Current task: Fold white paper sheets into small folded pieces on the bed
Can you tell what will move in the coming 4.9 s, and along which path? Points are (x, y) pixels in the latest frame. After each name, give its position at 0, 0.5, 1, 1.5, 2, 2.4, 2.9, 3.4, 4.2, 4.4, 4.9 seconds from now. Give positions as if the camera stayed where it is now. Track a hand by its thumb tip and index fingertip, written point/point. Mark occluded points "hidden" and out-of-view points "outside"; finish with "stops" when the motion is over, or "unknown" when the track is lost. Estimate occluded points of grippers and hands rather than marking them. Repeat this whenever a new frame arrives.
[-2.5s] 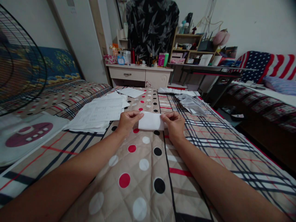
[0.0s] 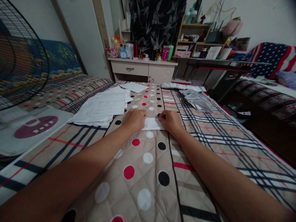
folded white paper sheet: (152, 124) (153, 124) (153, 124) (155, 123) (153, 125) (153, 124) (147, 111) (150, 125) (154, 132) (159, 127) (156, 102)
left hand: (145, 117)/(145, 118) (149, 119)/(150, 121) (149, 130)/(150, 121) (146, 126)/(150, 122) (148, 132)/(149, 121) (149, 133)/(149, 117) (145, 111)/(144, 112) (150, 110)/(146, 117) (147, 119)/(148, 122) (142, 115)/(143, 118) (154, 113)/(153, 118)
right hand: (161, 118)/(160, 118) (161, 118)/(160, 118) (162, 118)/(161, 118) (121, 153)/(138, 121) (162, 140)/(165, 125) (160, 126)/(164, 116) (156, 106)/(156, 110) (156, 113)/(160, 120) (158, 116)/(162, 124) (166, 113)/(168, 119) (164, 106)/(164, 108)

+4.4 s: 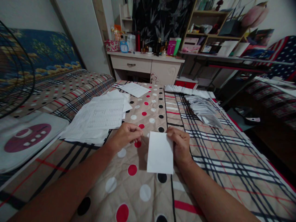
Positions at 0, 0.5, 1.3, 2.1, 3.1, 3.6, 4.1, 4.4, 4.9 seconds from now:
folded white paper sheet: (160, 153) (158, 119) (148, 122) (154, 121) (148, 138) (146, 137) (150, 133) (154, 131) (155, 134)
left hand: (141, 134)/(142, 136) (155, 135)/(154, 137) (156, 137)/(154, 137) (141, 124)/(143, 133) (140, 121)/(139, 132) (138, 120)/(138, 131) (145, 130)/(143, 114) (150, 142)/(158, 133) (152, 150)/(156, 151)
right hand: (168, 134)/(171, 142) (167, 125)/(167, 126) (155, 131)/(155, 139) (162, 129)/(165, 141) (170, 126)/(161, 144) (162, 128)/(161, 143) (156, 136)/(159, 127) (159, 132)/(163, 124) (169, 128)/(170, 124)

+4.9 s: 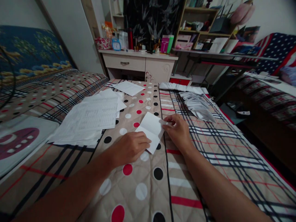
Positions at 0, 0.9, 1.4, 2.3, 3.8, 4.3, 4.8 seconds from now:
folded white paper sheet: (150, 131) (142, 129) (144, 129) (145, 126) stops
left hand: (147, 148)/(152, 149) (145, 145)/(148, 147) (143, 144)/(148, 147) (145, 137)/(143, 138) (140, 134)/(135, 139) (140, 134)/(135, 140) (139, 135)/(136, 133)
right hand: (164, 125)/(165, 121) (158, 129)/(158, 129) (155, 131)/(158, 129) stops

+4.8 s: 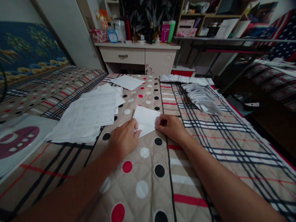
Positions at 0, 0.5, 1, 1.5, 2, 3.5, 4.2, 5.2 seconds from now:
folded white paper sheet: (145, 121) (146, 121) (145, 120) (145, 121) (144, 120) (156, 106) (147, 127) (146, 131)
left hand: (139, 131)/(136, 129) (144, 131)/(141, 130) (145, 133)/(141, 130) (136, 142)/(139, 130) (139, 137)/(140, 130) (115, 106)/(117, 122) (143, 131)/(145, 127) (137, 140)/(142, 133)
right hand: (158, 127)/(158, 127) (157, 127)/(158, 126) (149, 130)/(155, 128) (154, 129)/(161, 119) (153, 128)/(156, 133) (152, 121)/(152, 131) (156, 118)/(161, 109) (162, 146)/(147, 138)

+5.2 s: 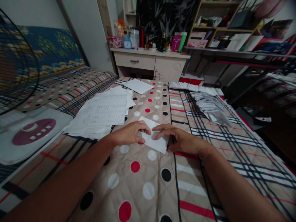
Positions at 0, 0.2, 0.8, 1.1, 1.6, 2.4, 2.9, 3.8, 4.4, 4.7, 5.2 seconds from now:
folded white paper sheet: (154, 134) (154, 135) (150, 129) (150, 129) (150, 129) (150, 129) (149, 129) (150, 129) (150, 128) (150, 130) (151, 127)
left hand: (144, 142)/(150, 135) (144, 141)/(151, 136) (145, 141)/(148, 139) (145, 141)/(148, 141) (144, 140)/(149, 136) (143, 141)/(151, 130) (143, 139)/(149, 133) (149, 142)/(150, 135) (150, 137)/(148, 135) (150, 135)/(147, 122) (151, 136)/(142, 108)
right hand: (169, 151)/(155, 141) (165, 149)/(155, 142) (156, 132)/(155, 133) (156, 134)/(158, 139) (154, 135)/(158, 135) (153, 132)/(158, 130) (154, 131)/(159, 131) (154, 131)/(159, 131) (154, 132)/(159, 131) (153, 132)/(159, 122) (153, 132)/(160, 130)

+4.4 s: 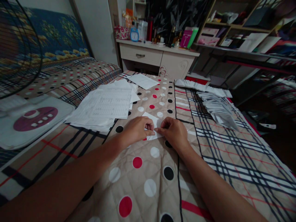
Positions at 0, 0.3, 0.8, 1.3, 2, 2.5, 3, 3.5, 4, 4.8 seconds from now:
folded white paper sheet: (154, 125) (154, 126) (155, 123) (158, 118) (166, 115) (165, 116) (161, 119) (162, 122) (162, 111) (159, 109)
left hand: (154, 134)/(152, 132) (153, 132)/(151, 119) (154, 133)/(147, 104) (157, 125)/(153, 122) (156, 120)/(152, 127) (151, 116)/(144, 127) (157, 121)/(149, 128) (158, 133)/(154, 137) (163, 122)/(156, 129) (159, 120)/(155, 127)
right hand: (157, 129)/(162, 129) (157, 129)/(163, 119) (156, 129)/(163, 128) (159, 123)/(160, 125) (167, 119)/(167, 126) (166, 118)/(165, 125) (160, 123)/(160, 123) (161, 124)/(163, 126) (161, 119)/(161, 123) (164, 118)/(163, 123)

